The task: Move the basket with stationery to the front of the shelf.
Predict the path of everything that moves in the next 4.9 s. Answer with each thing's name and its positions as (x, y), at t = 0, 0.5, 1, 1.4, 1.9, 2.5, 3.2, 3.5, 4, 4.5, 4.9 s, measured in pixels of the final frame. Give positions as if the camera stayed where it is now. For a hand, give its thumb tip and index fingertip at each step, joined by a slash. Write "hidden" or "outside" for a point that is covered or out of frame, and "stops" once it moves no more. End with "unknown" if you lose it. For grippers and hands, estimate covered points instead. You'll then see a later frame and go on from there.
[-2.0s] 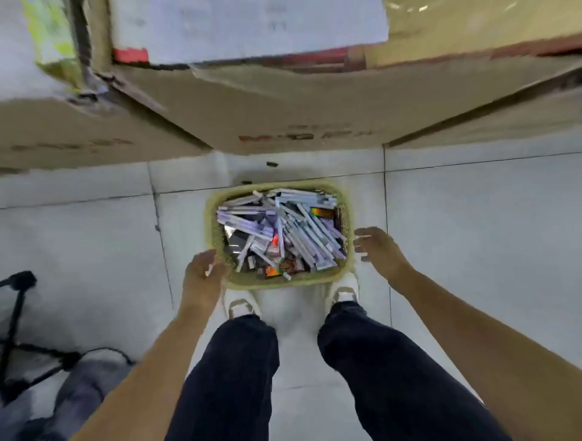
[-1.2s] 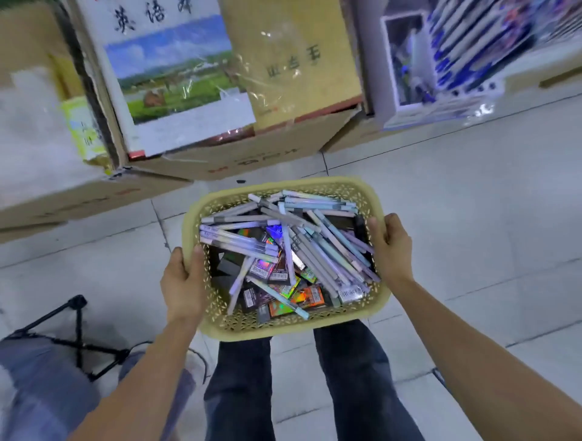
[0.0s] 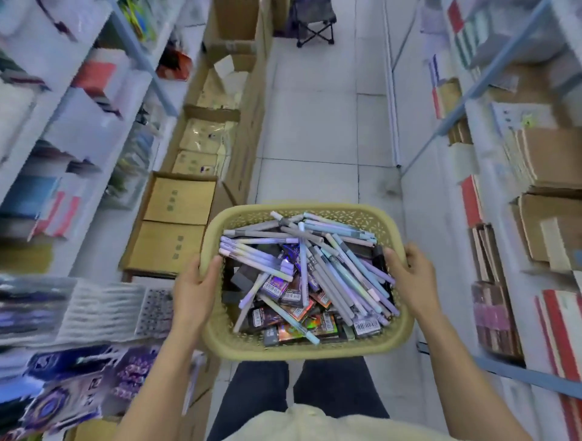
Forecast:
yellow plastic basket of stationery: (306, 280) (350, 134) (356, 18) outside outside outside outside outside outside outside outside
left hand: (218, 256)/(219, 267) (283, 103)/(281, 117) outside/(303, 4) outside outside outside outside outside outside outside outside
right hand: (386, 248)/(389, 261) (419, 122)/(422, 129) (415, 10)/(420, 15) outside outside outside outside outside outside outside outside

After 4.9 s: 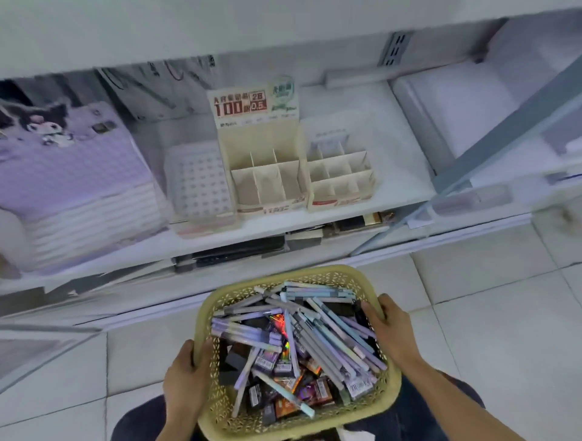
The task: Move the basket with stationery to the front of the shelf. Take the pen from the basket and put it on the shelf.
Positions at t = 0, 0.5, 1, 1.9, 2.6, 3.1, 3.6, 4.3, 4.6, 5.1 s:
yellow plastic basket of stationery: (296, 355) (281, 319) (278, 313) (277, 315) (277, 315) (277, 315) (277, 315) hidden hidden hidden
pink and pale green pen: hidden hidden hidden hidden (290, 291) (277, 283) (273, 291) (252, 280) (266, 254) (252, 260)
light blue pen: hidden hidden hidden hidden hidden hidden (255, 303) (193, 271) (208, 256) (232, 247)
blue and lilac gradient pen: hidden hidden hidden hidden hidden hidden hidden (179, 279) (203, 262) (223, 252)
mint and yellow gradient pen: hidden hidden hidden hidden (278, 292) (263, 298) (243, 306) (166, 281) (197, 262) (212, 247)
purple pen: hidden hidden hidden hidden hidden (259, 317) (238, 323) (196, 296) (216, 278) (221, 271)
left hand: (205, 340)/(198, 366) (230, 312)/(227, 326) (234, 311)/(230, 319) (273, 304)/(273, 312) (285, 296)/(288, 300) (272, 297)/(273, 305) (254, 311)/(260, 304) (199, 269)/(199, 282) (233, 258)/(229, 255) (252, 259)/(248, 252)
right hand: (365, 303)/(377, 319) (322, 290)/(329, 300) (316, 291)/(322, 298) (290, 305)/(296, 307) (279, 287)/(281, 292) (264, 281)/(268, 266) (256, 288)/(260, 284) (264, 283)/(252, 282) (263, 269)/(259, 255) (247, 249)/(241, 230)

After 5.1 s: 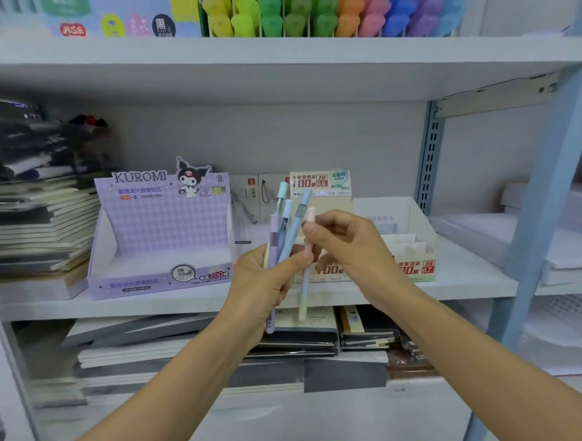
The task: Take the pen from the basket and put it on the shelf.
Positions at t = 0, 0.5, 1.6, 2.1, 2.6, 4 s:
pink and pale green pen: (306, 264) (262, 225) (249, 210) (251, 212) (251, 222) (241, 216)
light blue pen: (291, 236) (198, 227) (210, 216) (212, 214) (213, 215) (259, 213)
blue and lilac gradient pen: (281, 241) (189, 233) (198, 215) (199, 213) (199, 216) (214, 222)
mint and yellow gradient pen: (274, 229) (179, 226) (195, 198) (196, 196) (197, 200) (211, 208)
purple pen: (272, 273) (185, 266) (189, 244) (191, 245) (190, 246) (201, 252)
left hand: (309, 251)/(303, 258) (205, 227)/(206, 247) (207, 210)/(220, 227) (208, 209)/(222, 226) (213, 211)/(226, 222) (215, 216)/(231, 216)
right hand: (307, 226)/(302, 227) (274, 193)/(271, 202) (249, 188)/(256, 190) (247, 191)/(255, 190) (247, 189)/(250, 192) (257, 186)/(257, 177)

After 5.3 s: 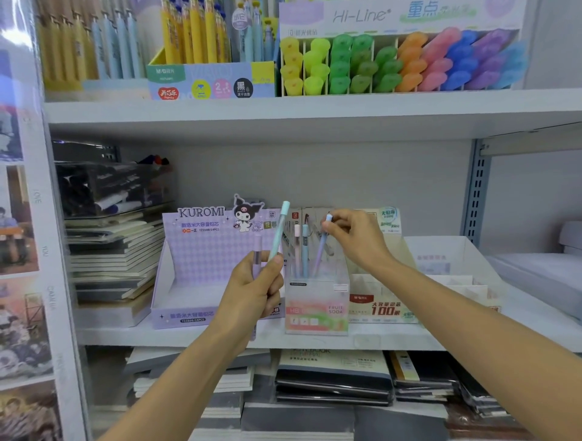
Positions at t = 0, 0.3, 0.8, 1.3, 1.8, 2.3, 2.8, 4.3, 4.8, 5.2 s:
mint and yellow gradient pen: (276, 244) (286, 245) (290, 243) (343, 212) (327, 246) (322, 252) hidden (322, 252) stops
purple pen: (256, 285) (255, 287) (255, 286) (265, 281) (276, 277) (280, 279) (298, 268) (331, 251) (336, 263) (336, 263)
left hand: (279, 254)/(282, 261) (285, 259)/(289, 264) (287, 255)/(295, 256) (273, 247)/(283, 259) (286, 253)/(293, 255) (289, 261)/(297, 253) (313, 261)/(303, 254) (299, 308)/(312, 269) (311, 349)/(313, 331) outside
right hand: (323, 222)/(322, 227) (316, 223)/(323, 213) (324, 203)/(318, 207) (358, 184)/(352, 189) (323, 223)/(322, 230) (323, 228)/(325, 221) (310, 221)/(308, 223) (327, 226)/(329, 222) (340, 282)/(338, 290) outside

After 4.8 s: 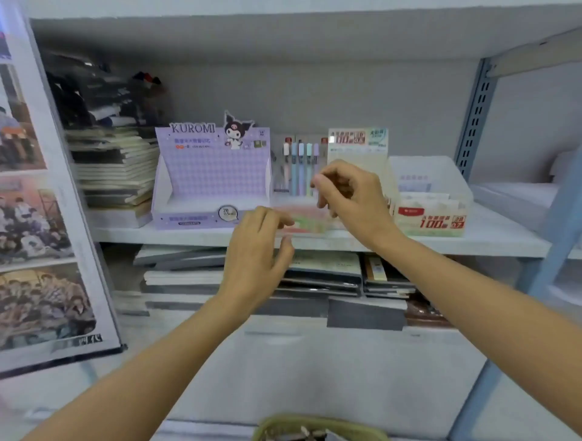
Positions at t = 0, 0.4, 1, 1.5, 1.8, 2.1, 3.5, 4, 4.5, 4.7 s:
gray pen with white cap: hidden hidden hidden hidden hidden hidden (304, 342) (305, 267) (320, 132) (308, 137)
gray pen with white cap: hidden hidden hidden hidden hidden hidden hidden hidden (253, 188) (251, 167)
gray pen with white cap: hidden hidden hidden hidden hidden hidden hidden (267, 289) (245, 181) (240, 159)
pair of gray pens: hidden hidden hidden outside outside (266, 427) (267, 356) (251, 291) (229, 178) (225, 156)
left hand: (286, 234)/(290, 222) (303, 426)/(303, 428) outside outside outside (281, 431)/outside (288, 355)/(292, 376) (287, 290)/(286, 297) (268, 180)/(260, 203) (261, 157)/(257, 168)
right hand: (314, 177)/(312, 186) (309, 385)/(319, 399) outside outside (334, 422)/outside (307, 434)/outside (296, 348)/(290, 349) (324, 240)/(314, 242) (355, 94)/(345, 94) (330, 101)/(322, 104)

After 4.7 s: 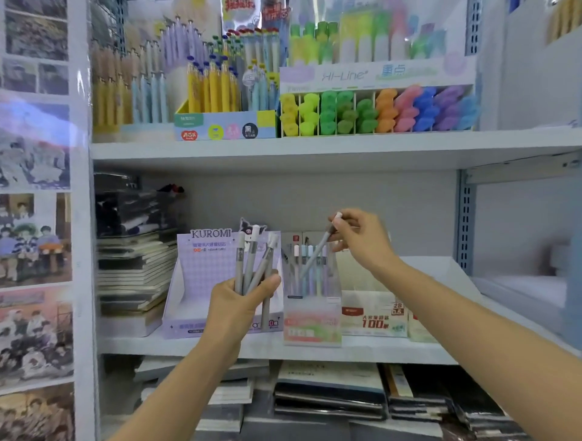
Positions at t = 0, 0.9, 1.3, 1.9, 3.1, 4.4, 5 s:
gray pen with white cap: (318, 247) (301, 273) (300, 278) stops
gray pen with white cap: (268, 282) (275, 288) (280, 285) (319, 250) (303, 277) stops
gray pen with white cap: (258, 275) (257, 283) (261, 284) (281, 281) (272, 280) (318, 271) (311, 276)
pair of gray pens: (244, 273) (243, 283) (247, 281) (265, 276) (256, 276) (270, 283) (271, 284)
clear pen display box with pink and green label: (312, 303) (322, 313) stops
left hand: (278, 273)/(274, 282) (275, 284)/(274, 283) (282, 282)/(279, 282) (302, 283)/(296, 285) (276, 273)/(276, 288) (282, 277)/(285, 288) (279, 278)/(290, 287)
right hand: (337, 219)/(330, 220) (304, 249)/(301, 248) (295, 247)/(293, 245) (340, 216)/(334, 212) (303, 250)/(303, 246) (319, 244)/(314, 240) (314, 253)/(313, 246)

